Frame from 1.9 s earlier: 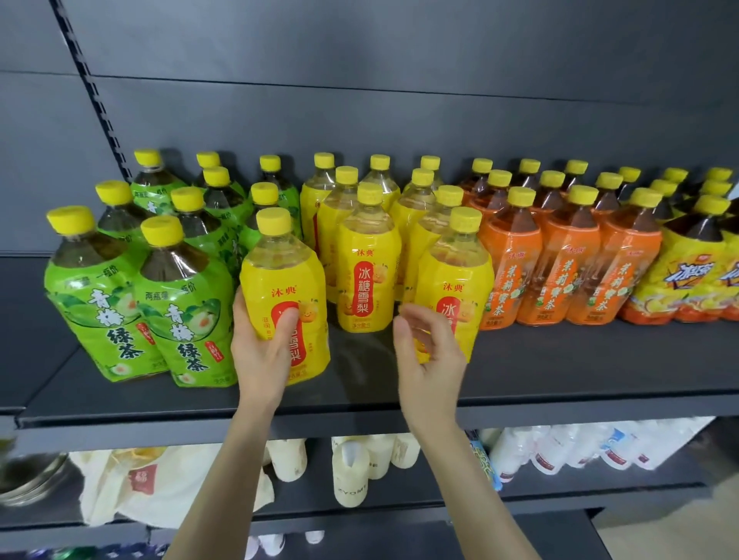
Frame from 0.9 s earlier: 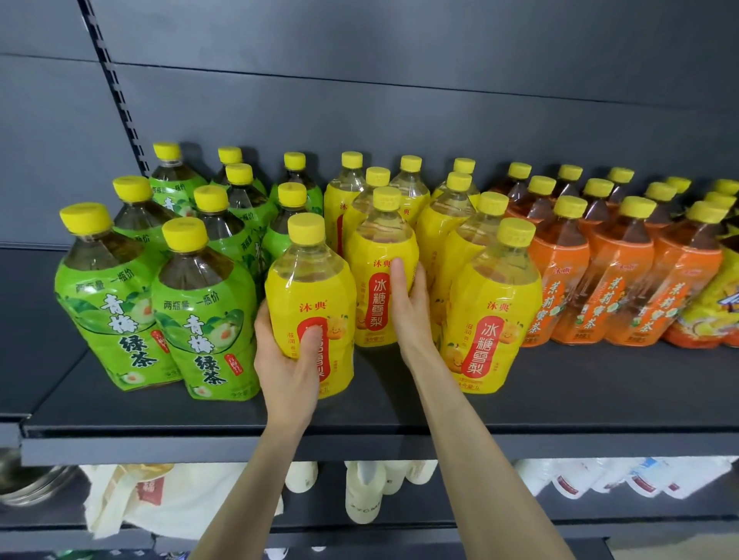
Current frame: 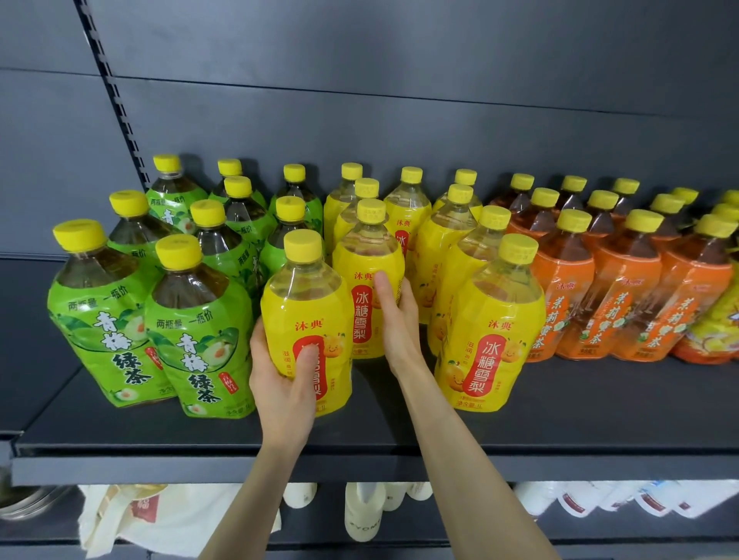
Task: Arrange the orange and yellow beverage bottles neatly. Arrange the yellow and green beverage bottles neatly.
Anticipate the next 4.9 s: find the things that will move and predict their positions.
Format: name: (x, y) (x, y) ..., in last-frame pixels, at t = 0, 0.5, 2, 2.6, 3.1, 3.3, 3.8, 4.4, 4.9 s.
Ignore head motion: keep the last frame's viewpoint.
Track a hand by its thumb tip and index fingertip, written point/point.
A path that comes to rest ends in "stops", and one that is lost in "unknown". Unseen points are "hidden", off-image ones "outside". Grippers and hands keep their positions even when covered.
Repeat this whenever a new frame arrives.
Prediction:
yellow pear drink bottle: (307, 328) (308, 327) (400, 324) (417, 315) (429, 318) (429, 317) (433, 314) (424, 312) (427, 305)
yellow pear drink bottle: (367, 283) (359, 281) (353, 273) stops
yellow pear drink bottle: (494, 329) (494, 329) (493, 330) (516, 330) (521, 332) (517, 331) (522, 331) (522, 331) (512, 334)
yellow pear drink bottle: (352, 222) (345, 219) (374, 221) stops
left hand: (306, 339)/(274, 311) (306, 338)/(273, 312) (419, 336)/(363, 309) (443, 329)/(384, 307) (472, 296)/(413, 237) (475, 308)/(414, 242) (475, 300)/(422, 236) (452, 300)/(404, 236) (450, 293)/(411, 239)
right hand: (374, 278)/(384, 261) (372, 277)/(384, 259) (484, 332)/(534, 301) (526, 337)/(530, 302) (525, 327)/(549, 280) (519, 325)/(549, 279) (528, 322)/(554, 281) (526, 324)/(555, 280) (518, 332)/(542, 285)

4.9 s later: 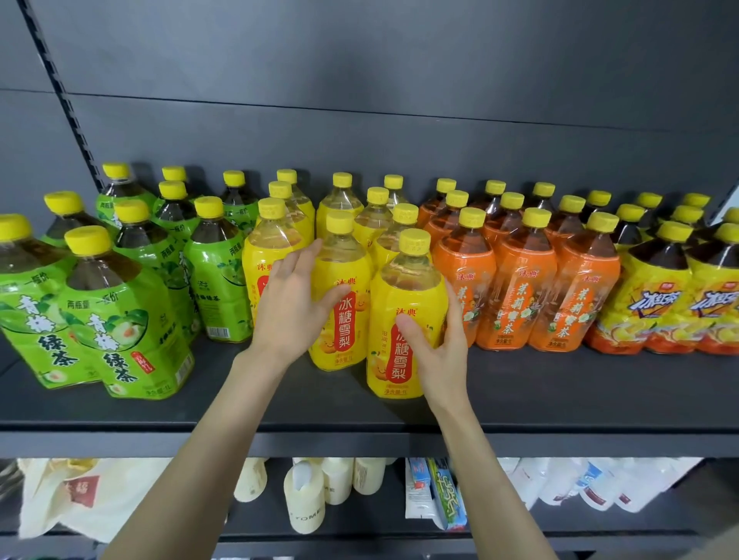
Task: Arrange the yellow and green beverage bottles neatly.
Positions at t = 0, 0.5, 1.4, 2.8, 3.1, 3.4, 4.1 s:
yellow pear drink bottle: (341, 296) (336, 297) (250, 319) stops
yellow pear drink bottle: (406, 319) (386, 328) (330, 311) stops
yellow pear drink bottle: (390, 249) (390, 249) (390, 249) (396, 280) stops
left hand: (347, 281)/(315, 233) (350, 236)/(328, 230) (230, 250)/(220, 231) (403, 205)/(396, 201) (403, 194)/(399, 184) (407, 218)/(407, 208) (378, 208)/(379, 196)
right hand: (398, 313)/(436, 274) (380, 323)/(412, 284) (310, 300)/(363, 270) (397, 228)/(403, 204) (399, 231)/(413, 198) (398, 298)/(426, 263) (390, 294)/(422, 273)

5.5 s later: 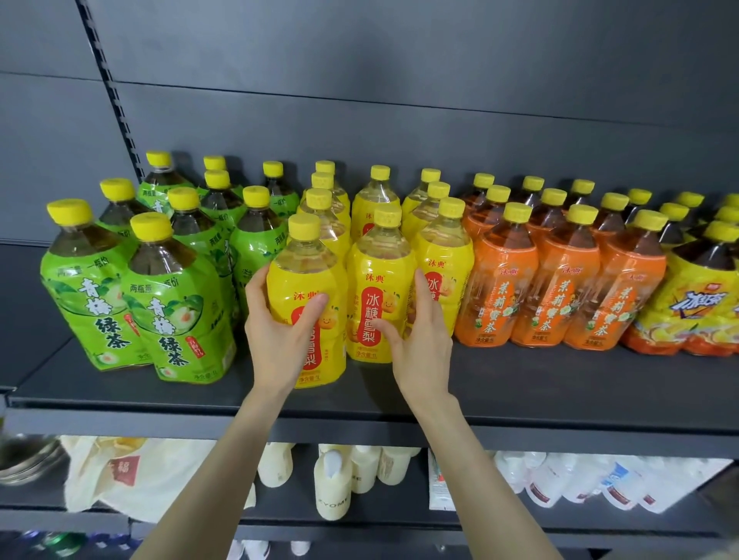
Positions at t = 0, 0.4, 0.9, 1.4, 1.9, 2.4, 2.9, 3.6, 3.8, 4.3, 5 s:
yellow pear drink bottle: (307, 307) (308, 308) (324, 307) (375, 304) (379, 284) (379, 274) stops
yellow pear drink bottle: (328, 240) (328, 240) (328, 240) (328, 240) (328, 240) (328, 240) (328, 240) (313, 262) stops
yellow pear drink bottle: (379, 289) (377, 279) (378, 269) (375, 210) stops
left hand: (320, 294)/(275, 263) (320, 294)/(276, 262) (311, 296)/(288, 272) (356, 298)/(348, 271) (365, 281)/(344, 260) (367, 273)/(353, 241) (361, 281)/(340, 248) (333, 298)/(301, 258) (334, 298)/(302, 259) (370, 312)/(358, 264) (288, 296)/(282, 282)
right hand: (373, 315)/(421, 267) (373, 304)/(421, 258) (384, 302)/(409, 273) (380, 341)/(407, 294) (382, 316)/(412, 284) (381, 307)/(406, 289) (387, 304)/(413, 292) (416, 310)/(450, 260) (418, 309)/(450, 259) (425, 320)/(445, 263) (376, 297)/(377, 286)

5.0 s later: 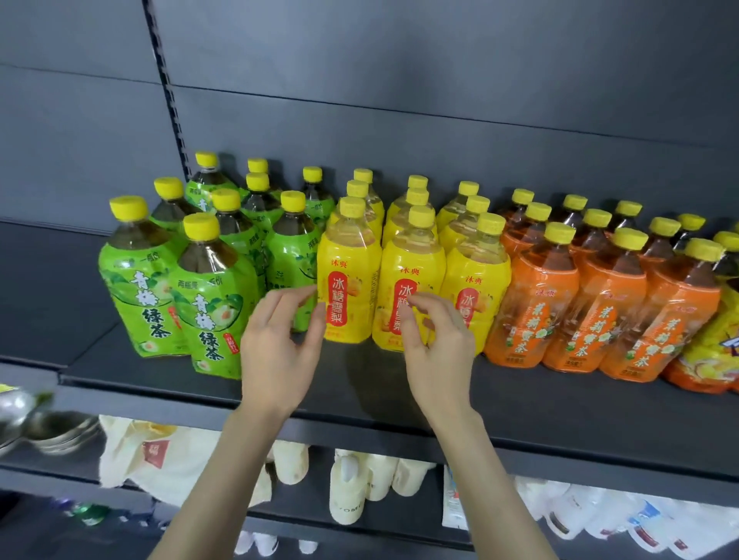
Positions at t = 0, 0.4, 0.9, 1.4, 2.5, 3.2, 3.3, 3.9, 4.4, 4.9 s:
green plum tea bottle: (143, 283) (143, 283) (146, 278) (154, 280) (177, 293) (184, 293) (183, 291) (184, 293) (165, 291) (145, 253)
green plum tea bottle: (216, 300) (216, 300) (220, 301) (257, 293) (250, 290) stops
green plum tea bottle: (174, 217) (174, 217) (174, 217) (174, 217) (183, 247) (170, 239) (180, 237) (198, 229) (202, 203) (202, 203)
left hand: (320, 302)/(314, 287) (135, 313)/(136, 301) (141, 276)/(124, 257) (151, 286)/(142, 270) (147, 230)/(178, 226) (158, 253)/(162, 228) (168, 249)/(172, 225) (187, 239)/(190, 222) (131, 234)/(151, 227) (93, 228)/(158, 231)
right hand: (405, 309)/(406, 298) (235, 307)/(247, 296) (188, 294)/(268, 269) (242, 285)/(297, 262) (147, 297)/(201, 292) (154, 293)/(215, 297) (153, 292)/(215, 296) (155, 294)/(218, 297) (135, 291)/(200, 296) (111, 250)/(174, 245)

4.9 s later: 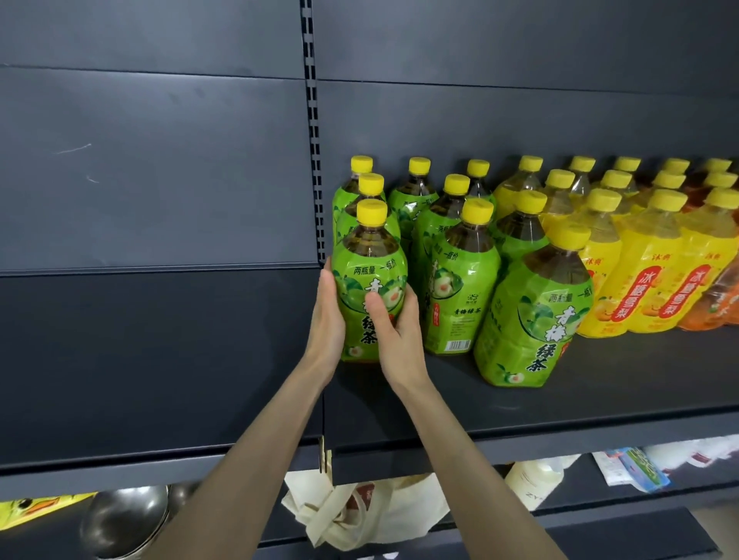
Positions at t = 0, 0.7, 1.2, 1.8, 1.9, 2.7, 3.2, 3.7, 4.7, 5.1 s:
green plum tea bottle: (371, 286) (373, 278) (373, 278) (386, 279) stops
green plum tea bottle: (536, 312) (536, 312) (536, 312) (536, 312) (536, 312) (559, 313) (560, 318) (501, 305) (470, 283) (470, 283)
green plum tea bottle: (461, 281) (461, 281) (461, 281) (461, 281) (461, 281) (470, 284) (470, 324) (433, 341) (537, 321) (543, 313)
left hand: (327, 269)/(347, 259) (339, 268)/(345, 254) (345, 270)/(348, 256) (410, 293)/(417, 294) (448, 307)/(456, 305) (488, 253)/(437, 228) (506, 310)/(415, 280) (458, 333)/(384, 297) (546, 316)/(486, 280) (554, 316)/(513, 291)
right hand: (366, 292)/(383, 271) (394, 270)/(401, 251) (391, 265)/(396, 251) (510, 296)/(495, 292) (555, 304)/(534, 298) (573, 307)/(574, 264) (577, 313)/(578, 266) (501, 299)/(521, 256) (582, 316)/(558, 286) (593, 305)/(567, 276)

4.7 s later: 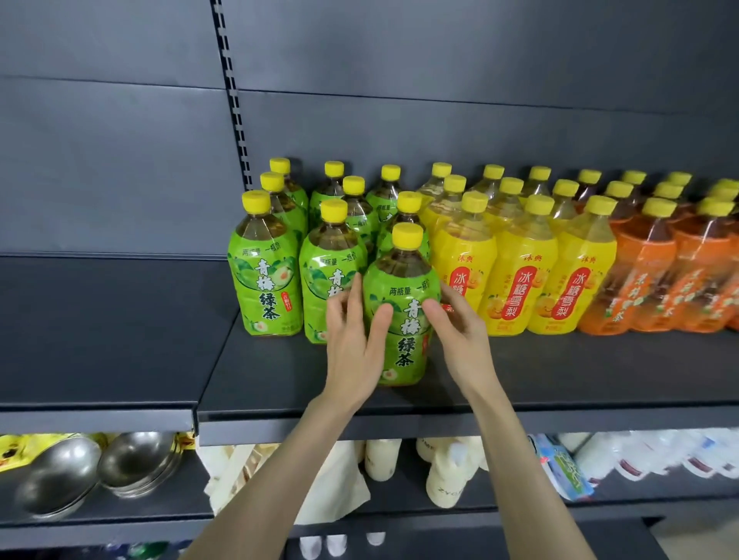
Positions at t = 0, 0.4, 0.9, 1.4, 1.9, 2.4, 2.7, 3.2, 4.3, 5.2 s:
green plum tea bottle: (330, 271) (330, 271) (335, 278) (331, 267) (331, 266) (334, 267) (333, 265) (336, 255) stops
green plum tea bottle: (401, 308) (407, 302) (407, 304) (407, 304) (407, 304) (407, 304) (407, 304) (407, 304) (312, 310) (313, 311)
green plum tea bottle: (359, 216) (359, 216) (359, 216) (362, 223) (345, 214) (330, 209) stops
green plum tea bottle: (401, 233) (401, 233) (401, 233) (401, 233) (401, 233) (401, 233) (401, 233) (401, 233) (401, 233) (394, 276)
left hand: (385, 300)/(356, 269) (392, 299)/(375, 280) (355, 232)/(343, 194) (347, 234)/(339, 215) (347, 232)/(343, 199) (337, 288)/(313, 230) (338, 284)/(310, 228) (353, 277)/(340, 257) (318, 310)/(268, 289) (319, 314)/(271, 291)
right hand: (424, 302)/(424, 278) (433, 293)/(435, 270) (392, 179)/(393, 169) (343, 198)/(348, 181) (332, 197)/(334, 179) (342, 221)/(331, 193) (343, 225)/(326, 192) (415, 223)/(416, 208) (396, 227)/(429, 181) (385, 228)/(417, 198)

